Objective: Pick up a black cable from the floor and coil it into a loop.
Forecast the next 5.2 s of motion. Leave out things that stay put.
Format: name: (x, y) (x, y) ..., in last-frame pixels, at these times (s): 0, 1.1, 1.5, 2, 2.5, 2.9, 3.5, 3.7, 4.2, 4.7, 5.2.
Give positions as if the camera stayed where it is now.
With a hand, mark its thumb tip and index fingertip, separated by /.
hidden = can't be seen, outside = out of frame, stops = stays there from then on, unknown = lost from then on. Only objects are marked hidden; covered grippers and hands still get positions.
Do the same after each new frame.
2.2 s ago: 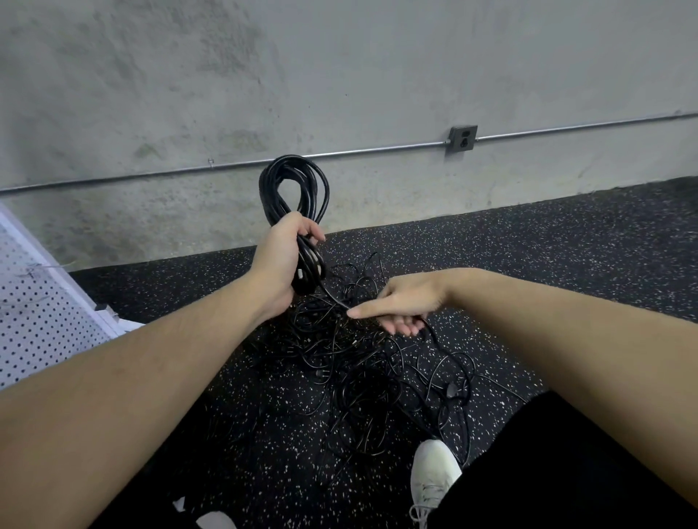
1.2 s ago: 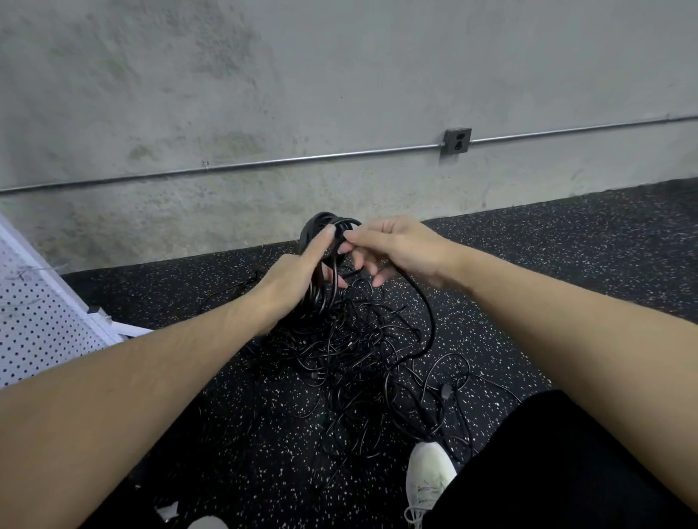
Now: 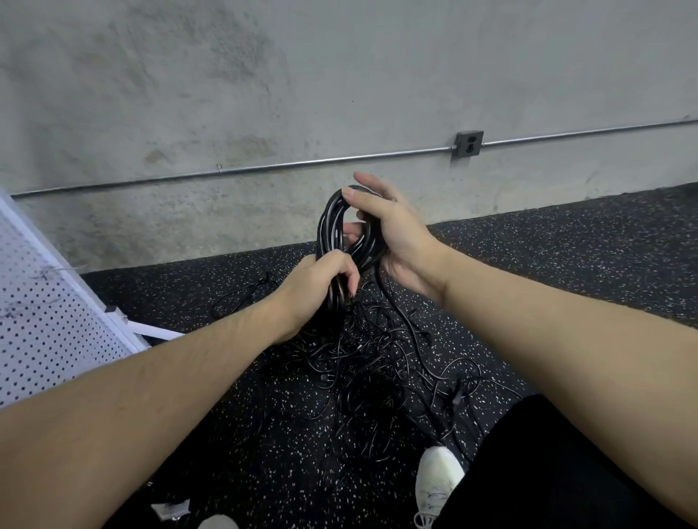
thick black power cable: (342, 251) (308, 237) (315, 256) (349, 269) (327, 264) (345, 257) (345, 261) (349, 264) (318, 235) (302, 235) (312, 253)
left hand: (350, 268)/(354, 295) (338, 234)/(342, 236) (353, 243)/(348, 253) (378, 276)/(357, 296) (337, 270)/(335, 289) (358, 266)/(351, 294) (362, 270)/(372, 300) (371, 269)/(385, 294) (333, 217)/(360, 233) (330, 220)/(339, 229) (340, 238)/(344, 258)
right hand: (343, 197)/(349, 180) (366, 320)/(395, 327) (363, 263)/(392, 272) (362, 227)/(376, 245) (356, 222)/(353, 236) (352, 200)/(361, 189) (367, 185)/(337, 221) (373, 187)/(340, 220) (365, 317)/(349, 324) (370, 309)/(397, 316) (356, 279)/(384, 282)

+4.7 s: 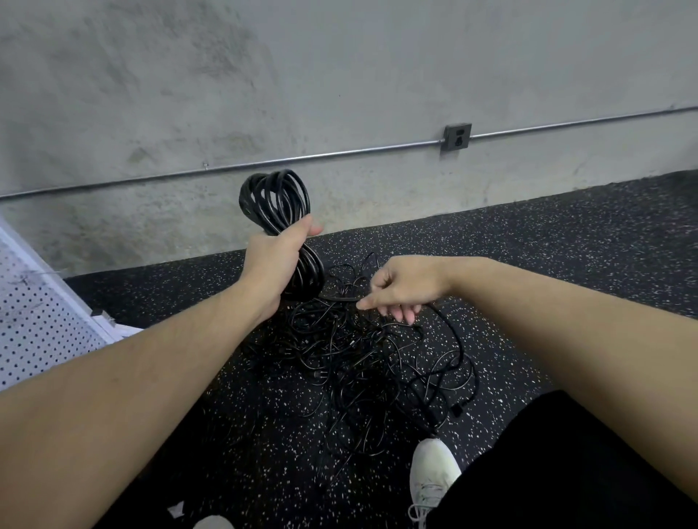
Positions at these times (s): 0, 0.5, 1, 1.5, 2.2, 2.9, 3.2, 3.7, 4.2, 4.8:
thick black power cable: (286, 231) (296, 250) (327, 270) (317, 267) (340, 255) (318, 239) (317, 238) (289, 221) (302, 256) (307, 279)
left hand: (314, 216)/(324, 224) (325, 234)/(330, 254) (345, 288)/(350, 300) (329, 271)/(323, 303) (354, 261)/(358, 295) (333, 238)/(340, 265) (332, 235)/(343, 256) (309, 207)/(327, 230) (330, 265)/(314, 277) (331, 272)/(319, 304)
right hand: (357, 304)/(384, 310) (341, 274)/(370, 277) (346, 248)/(344, 249) (352, 223)/(351, 225) (340, 188)/(359, 187) (378, 303)/(352, 314) (366, 331)/(337, 317) (332, 297)/(364, 302) (371, 303)/(346, 285) (342, 249)/(343, 255)

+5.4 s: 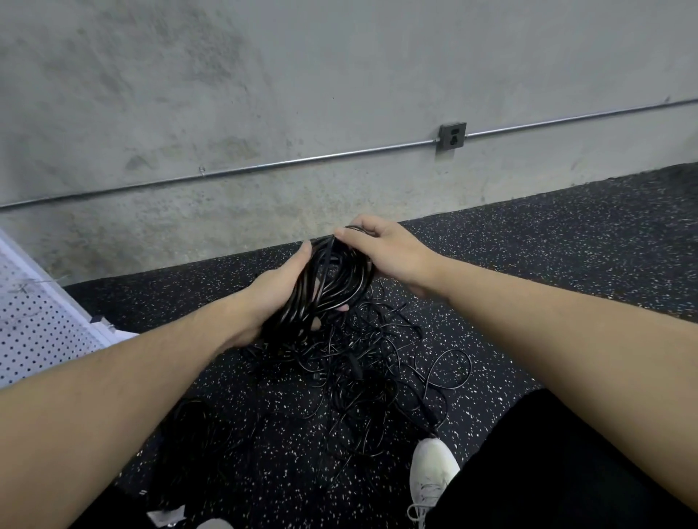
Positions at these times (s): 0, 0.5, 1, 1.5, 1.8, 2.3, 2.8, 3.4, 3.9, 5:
thick black power cable: (322, 287) (331, 306) (321, 299) (342, 328) (342, 272) (301, 266) (285, 279) (327, 312) (327, 308) (291, 306)
left hand: (324, 244)/(337, 308) (337, 328)/(333, 333) (329, 310)/(332, 294) (341, 359)/(344, 335) (346, 281)/(343, 272) (275, 236)/(284, 265) (269, 246)/(261, 230) (331, 294)/(330, 236) (302, 279)/(344, 268) (286, 257)/(284, 268)
right hand: (336, 233)/(339, 243) (319, 253)/(325, 261) (326, 245)/(331, 249) (323, 262)/(324, 260) (354, 268)/(362, 282) (327, 284)/(330, 310) (315, 284)/(317, 285) (313, 271)/(329, 251) (331, 279)/(337, 283) (298, 282)/(302, 276)

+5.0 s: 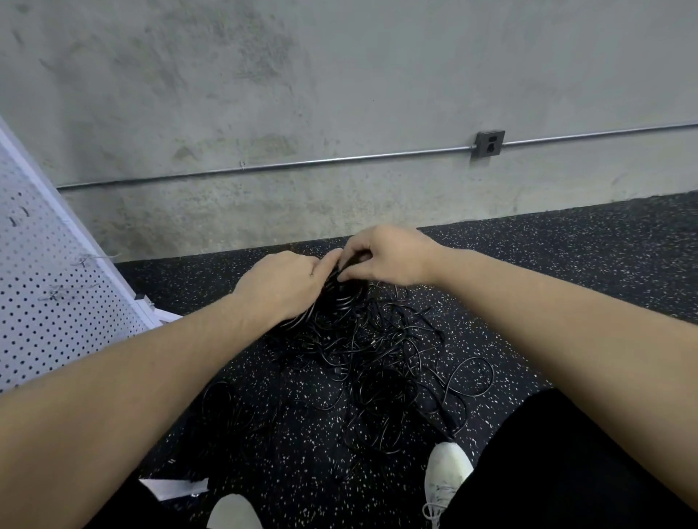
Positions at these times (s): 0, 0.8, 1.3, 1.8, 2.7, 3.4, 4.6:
thick black power cable: (330, 297) (328, 272) (321, 270) (345, 275) (354, 267) (345, 258) (346, 258)
left hand: (330, 250)/(324, 261) (314, 241)/(331, 268) (328, 255)/(338, 273) (313, 243)/(315, 256) (338, 252)/(350, 250) (353, 229)/(364, 244) (350, 221)/(353, 237)
right hand: (339, 275)/(342, 270) (344, 249)/(350, 249) (318, 231)/(332, 224) (321, 231)/(324, 231) (341, 209)/(351, 228) (341, 204)/(339, 216) (357, 207)/(351, 199)

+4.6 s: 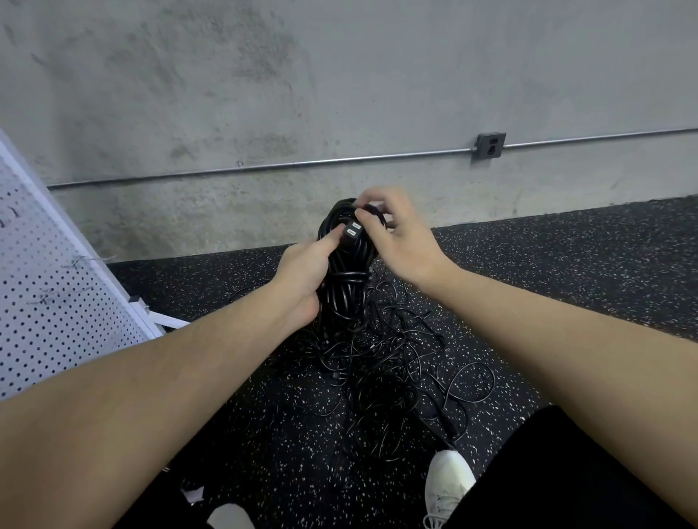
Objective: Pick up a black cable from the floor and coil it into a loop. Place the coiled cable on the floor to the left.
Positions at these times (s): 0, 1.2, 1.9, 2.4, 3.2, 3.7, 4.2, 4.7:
thick black power cable: (348, 265) (334, 290) (260, 328) (216, 366) (207, 422) stops
black power cable: hidden hidden hidden hidden hidden hidden (317, 365) (312, 315)
left hand: (352, 226)/(355, 242) (346, 244)/(339, 260) (263, 291)/(244, 294) (218, 358)/(209, 362) (242, 374)/(237, 361) (288, 408)/(279, 392) (285, 387)/(289, 386) (309, 314)/(318, 308)
right hand: (360, 212)/(354, 204) (359, 219)/(371, 230) (253, 259)/(267, 240) (229, 348)/(229, 334) (287, 360)/(287, 352) (297, 386)/(295, 380) (313, 375)/(306, 358) (299, 327)/(303, 326)

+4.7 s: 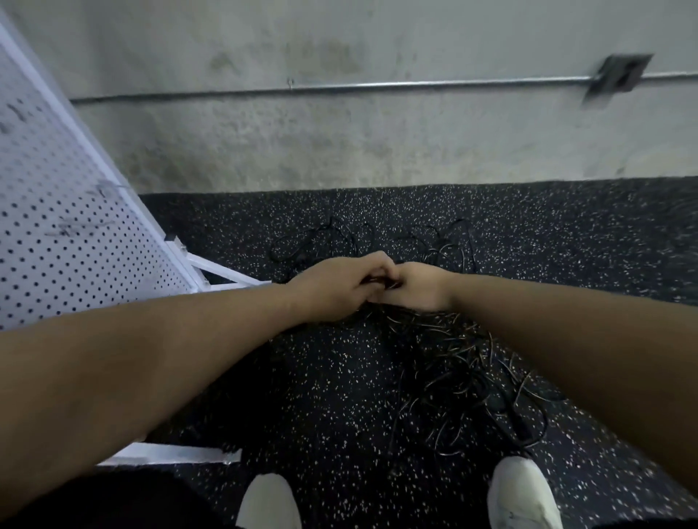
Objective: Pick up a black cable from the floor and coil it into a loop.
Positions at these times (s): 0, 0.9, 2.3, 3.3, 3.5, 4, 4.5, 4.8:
black power cable: (384, 285) (489, 200) (591, 258) (598, 261) (618, 279) (620, 270) (622, 266) (609, 230)
left hand: (383, 284)/(394, 277) (452, 326)/(440, 277) (552, 278)/(554, 275) (594, 276)/(604, 246) (590, 306)/(562, 296) (536, 286)/(510, 283) (602, 301)/(578, 309) (497, 293)/(491, 313)
right hand: (366, 297)/(368, 295) (485, 191)/(467, 197) (579, 238)/(646, 258) (631, 267)/(637, 273) (661, 270)/(684, 277) (691, 290)/(672, 283) (667, 255)/(670, 280) outside/(697, 232)

